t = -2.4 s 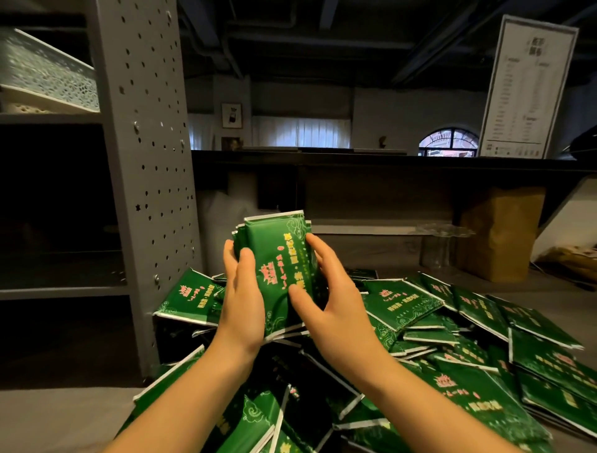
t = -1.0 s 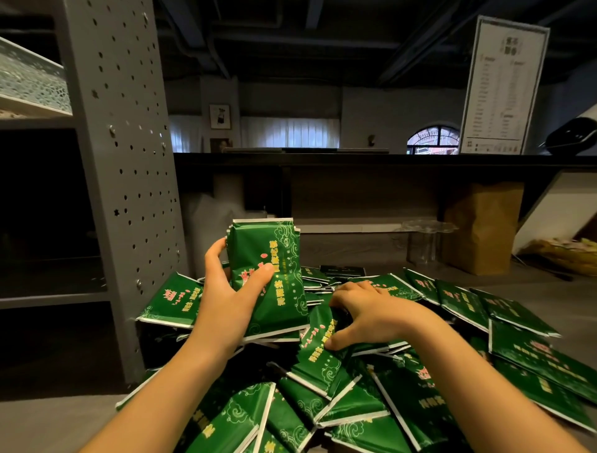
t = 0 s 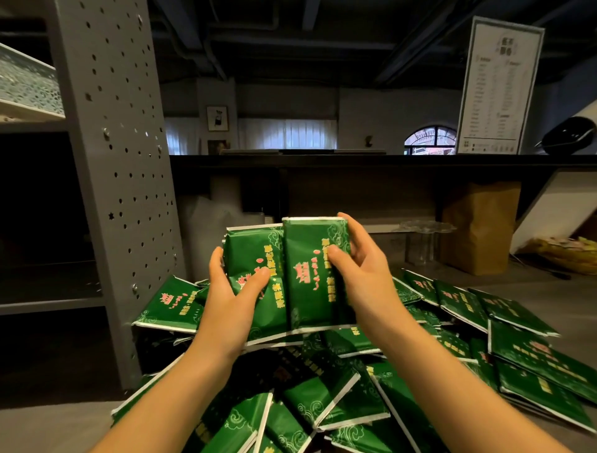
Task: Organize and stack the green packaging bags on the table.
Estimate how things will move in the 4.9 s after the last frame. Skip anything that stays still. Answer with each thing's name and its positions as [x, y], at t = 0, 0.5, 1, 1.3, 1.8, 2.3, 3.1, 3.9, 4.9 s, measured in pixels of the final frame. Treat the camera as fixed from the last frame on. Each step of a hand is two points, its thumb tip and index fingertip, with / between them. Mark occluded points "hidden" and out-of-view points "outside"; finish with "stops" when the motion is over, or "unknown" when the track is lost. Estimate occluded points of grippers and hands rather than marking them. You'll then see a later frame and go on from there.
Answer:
stack of green packaging bags: [256, 283] [278, 296] [277, 293] [281, 296] [278, 293] [278, 294] [256, 295] [284, 303] [284, 300]
green packaging bag: [318, 273] [285, 298] [280, 297] [282, 300] [280, 297] [280, 297] hidden hidden hidden
green packaging bag: hidden hidden [357, 296] [368, 296] [368, 279] [379, 273] [293, 298] [286, 307] [286, 304]
green packaging bag: hidden hidden hidden hidden hidden hidden hidden [372, 300] [370, 277]
left hand: [266, 264]/[230, 236] [302, 273]/[239, 237] [278, 275]/[238, 233] [281, 277]/[239, 236] [277, 274]/[242, 240] [277, 274]/[244, 241] [260, 263]/[243, 246] [289, 285]/[246, 243] [285, 280]/[244, 241]
right hand: [330, 249]/[332, 214] [294, 266]/[304, 223] [358, 263]/[365, 242] [373, 290]/[404, 272] [375, 269]/[395, 223] [389, 253]/[394, 241] [299, 271]/[318, 205] [364, 281]/[369, 263] [383, 253]/[397, 215]

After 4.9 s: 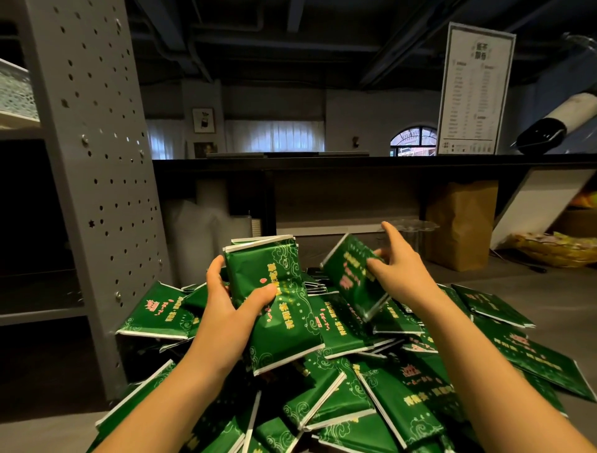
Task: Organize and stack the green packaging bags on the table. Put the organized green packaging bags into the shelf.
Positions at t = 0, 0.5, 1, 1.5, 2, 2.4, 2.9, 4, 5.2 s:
stack of green packaging bags: [271, 303] [235, 291] [249, 294] [270, 286] [229, 300] [84, 371] outside outside outside
green packaging bag: [273, 306] [237, 294] hidden hidden hidden hidden hidden hidden hidden
green packaging bag: [355, 276] [283, 272] [259, 296] [275, 291] [228, 311] [47, 408] outside outside outside
left hand: [272, 283]/[230, 245] [248, 273]/[230, 261] [263, 266]/[242, 254] [283, 277]/[252, 241] [229, 281]/[196, 249] outside/[55, 311] outside outside outside
right hand: [368, 253]/[380, 216] [308, 262]/[294, 219] [259, 285]/[267, 236] [275, 261]/[305, 218] [230, 292]/[222, 253] [39, 393]/[115, 272] outside/[51, 328] outside/[25, 351] outside

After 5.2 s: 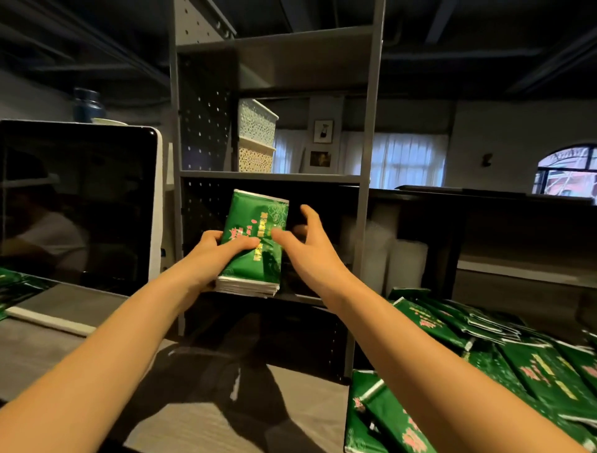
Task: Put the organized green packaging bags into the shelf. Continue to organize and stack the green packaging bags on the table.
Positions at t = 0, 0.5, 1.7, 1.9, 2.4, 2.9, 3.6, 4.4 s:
stack of green packaging bags: [254, 243] [228, 253] [202, 243] [206, 244] [199, 246] [199, 246] [199, 246] hidden
stack of green packaging bags: hidden hidden hidden hidden [423, 421] [443, 434] [506, 388] [525, 297]
left hand: [262, 240]/[233, 237] [235, 227]/[230, 254] [213, 285]/[182, 254] [220, 285]/[206, 250] [346, 344]/[352, 310] [438, 439]/[404, 357] [477, 394]/[446, 325] [501, 296]/[501, 275]
right hand: [266, 232]/[287, 204] [229, 284]/[233, 228] [212, 264]/[216, 206] [236, 251]/[236, 222] [372, 320]/[358, 306] [449, 406]/[437, 381] [504, 375]/[486, 360] [537, 311]/[516, 291]

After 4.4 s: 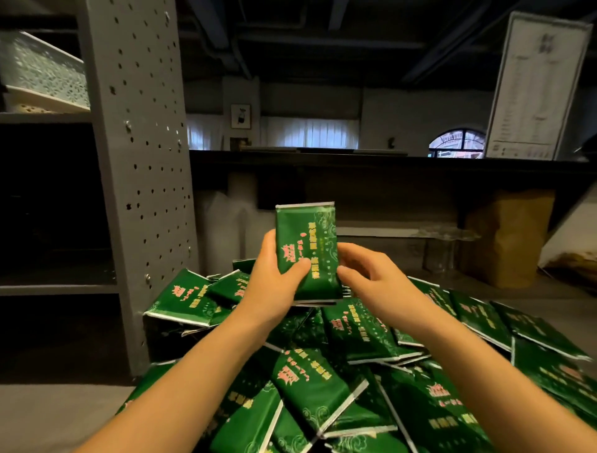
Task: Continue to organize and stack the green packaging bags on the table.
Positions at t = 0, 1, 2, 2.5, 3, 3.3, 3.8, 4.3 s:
stack of green packaging bags: [307, 252] [304, 288] [316, 302] [311, 302] [311, 304] [310, 302] [302, 305] [326, 304]
green packaging bag: [359, 330] [364, 314] [319, 301] [314, 303] [314, 304] [312, 302] [304, 305] hidden
green packaging bag: hidden hidden [370, 319] [381, 324] [390, 296] [395, 298] [350, 288] [323, 301]
green packaging bag: hidden hidden hidden hidden [376, 314] [383, 330] stops
left hand: [305, 256]/[301, 232] [305, 292]/[288, 258] [311, 292]/[293, 256] [306, 290]/[286, 253] [306, 292]/[297, 266] [306, 290]/[294, 263] [307, 285]/[300, 261] [319, 294]/[298, 255]
right hand: [338, 266]/[321, 248] [370, 302]/[369, 267] [357, 286]/[352, 261] [376, 317]/[390, 298] [382, 295]/[392, 259] [393, 288]/[393, 275] [350, 281]/[342, 260] [361, 279]/[353, 256]

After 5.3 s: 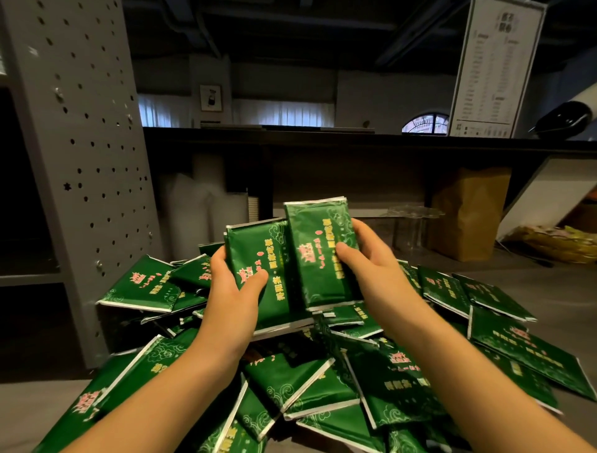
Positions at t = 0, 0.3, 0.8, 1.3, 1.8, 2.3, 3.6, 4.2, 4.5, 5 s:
stack of green packaging bags: [266, 278] [277, 284] [290, 285] [298, 295] [285, 290] [280, 284] [228, 260] [214, 263] [219, 260] [251, 271]
green packaging bag: [324, 253] [282, 281] [291, 285] [299, 298] [286, 291] [278, 285] hidden hidden hidden hidden
green packaging bag: [396, 383] [396, 383] [396, 383] [396, 396] [371, 358] [360, 284] [228, 257] [210, 261] [212, 258] [250, 268]
green packaging bag: hidden hidden hidden hidden hidden hidden hidden [279, 263] [299, 278] [337, 277]
left hand: [263, 267]/[243, 237] [264, 256]/[257, 237] [282, 269]/[262, 234] [293, 278]/[271, 240] [281, 272]/[257, 238] [273, 266]/[250, 232] [222, 243]/[184, 212] [211, 246]/[174, 215] [218, 245]/[182, 211] [247, 254]/[219, 218]
right hand: [335, 243]/[326, 222] [296, 269]/[290, 238] [338, 256]/[328, 236] [409, 412]/[380, 356] [368, 353]/[356, 324] [359, 240]/[347, 254] [287, 294]/[278, 251] [268, 259]/[269, 265] [293, 280]/[299, 273] [336, 271]/[337, 233]

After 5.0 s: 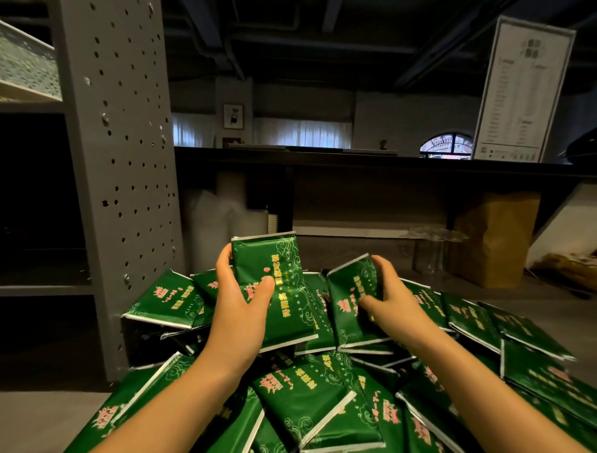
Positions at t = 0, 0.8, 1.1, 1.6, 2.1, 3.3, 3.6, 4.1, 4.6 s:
stack of green packaging bags: [273, 291] [296, 307] [287, 288] [264, 281] [277, 291] [257, 284] [259, 286] [274, 296] [279, 305]
green packaging bag: [358, 301] [299, 306] [288, 287] [264, 280] [278, 290] hidden hidden hidden hidden
green packaging bag: [317, 316] [317, 316] [317, 316] [333, 323] [339, 272] [258, 283] [260, 285] [275, 295] hidden
green packaging bag: hidden hidden hidden hidden hidden [329, 310] [337, 308] [345, 267] [286, 299]
left hand: [269, 275]/[244, 237] [302, 289]/[264, 247] [282, 276]/[247, 231] [260, 267]/[220, 232] [273, 277]/[253, 244] [258, 268]/[228, 235] [259, 270]/[232, 238] [272, 276]/[250, 251] [281, 259]/[246, 254]
right hand: [358, 295]/[359, 255] [297, 295]/[325, 239] [340, 273]/[331, 253] [322, 328]/[332, 285] [339, 268]/[334, 245] [311, 335]/[327, 296] [341, 314]/[340, 313] [364, 257]/[362, 224] [309, 300]/[299, 258]

